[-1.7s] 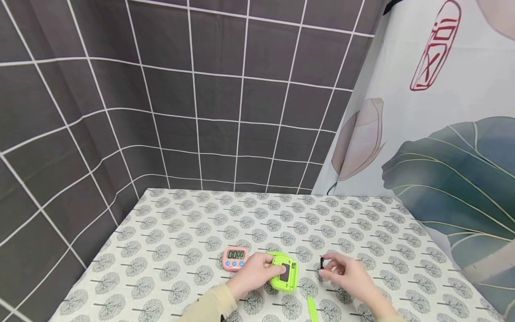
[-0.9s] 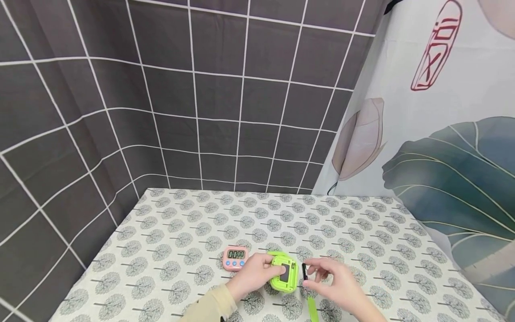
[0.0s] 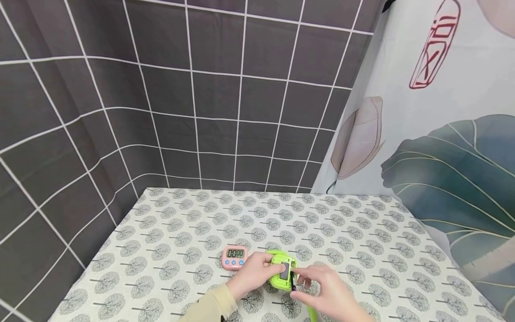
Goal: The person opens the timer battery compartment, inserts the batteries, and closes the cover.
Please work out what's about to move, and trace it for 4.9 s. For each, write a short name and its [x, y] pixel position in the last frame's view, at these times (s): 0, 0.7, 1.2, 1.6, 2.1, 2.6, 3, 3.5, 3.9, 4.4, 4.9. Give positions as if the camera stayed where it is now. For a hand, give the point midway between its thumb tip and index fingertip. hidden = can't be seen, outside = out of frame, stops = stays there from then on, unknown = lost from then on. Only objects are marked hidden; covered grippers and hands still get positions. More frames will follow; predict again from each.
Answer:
lime green digital timer: [282, 273] [282, 274] [283, 276] [284, 279] [287, 283] [288, 283] [289, 283] [286, 280] stops
left hand: [289, 270] [289, 272] [290, 274] [291, 279] [292, 281] [293, 281] [294, 283] [291, 280] stops
right hand: [294, 285] [293, 285] [294, 278] [294, 275] [293, 286] [296, 285] [297, 284] [296, 278] [299, 287] [306, 296] [308, 308]

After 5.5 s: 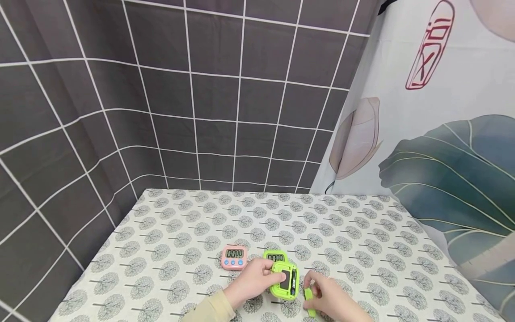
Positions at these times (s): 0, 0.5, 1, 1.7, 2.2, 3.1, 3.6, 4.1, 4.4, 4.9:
lime green digital timer: [284, 280] [285, 281] [285, 281] [286, 282] [286, 283] [289, 291] [290, 291] [290, 289] [291, 284] [292, 280]
lime green battery cover: [310, 301] [305, 282] [303, 280] [296, 283] [295, 284] [299, 293] [299, 294] [299, 291] [300, 285] hidden
left hand: [290, 278] [290, 279] [291, 279] [291, 281] [292, 282] [295, 291] [295, 291] [295, 289] [295, 283] [292, 279]
right hand: [307, 299] [305, 278] [304, 275] [299, 278] [297, 279] [299, 295] [301, 295] [302, 292] [300, 283] [301, 279]

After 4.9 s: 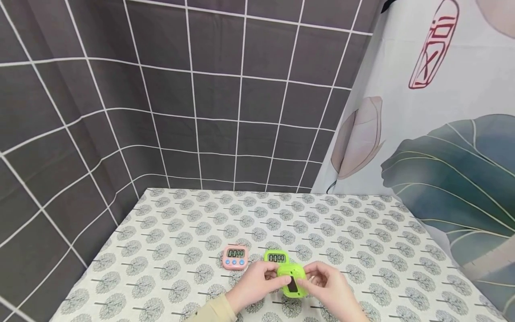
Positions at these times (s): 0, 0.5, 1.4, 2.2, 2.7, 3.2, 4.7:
lime green digital timer: [293, 280] [293, 279] [295, 287] [296, 282] [297, 280] [303, 275] [315, 264]
left hand: [293, 279] [294, 278] [296, 283] [296, 282] [297, 280] [301, 275] [312, 275]
right hand: [302, 279] [302, 283] [297, 297] [296, 282] [304, 282] [310, 277] [324, 269]

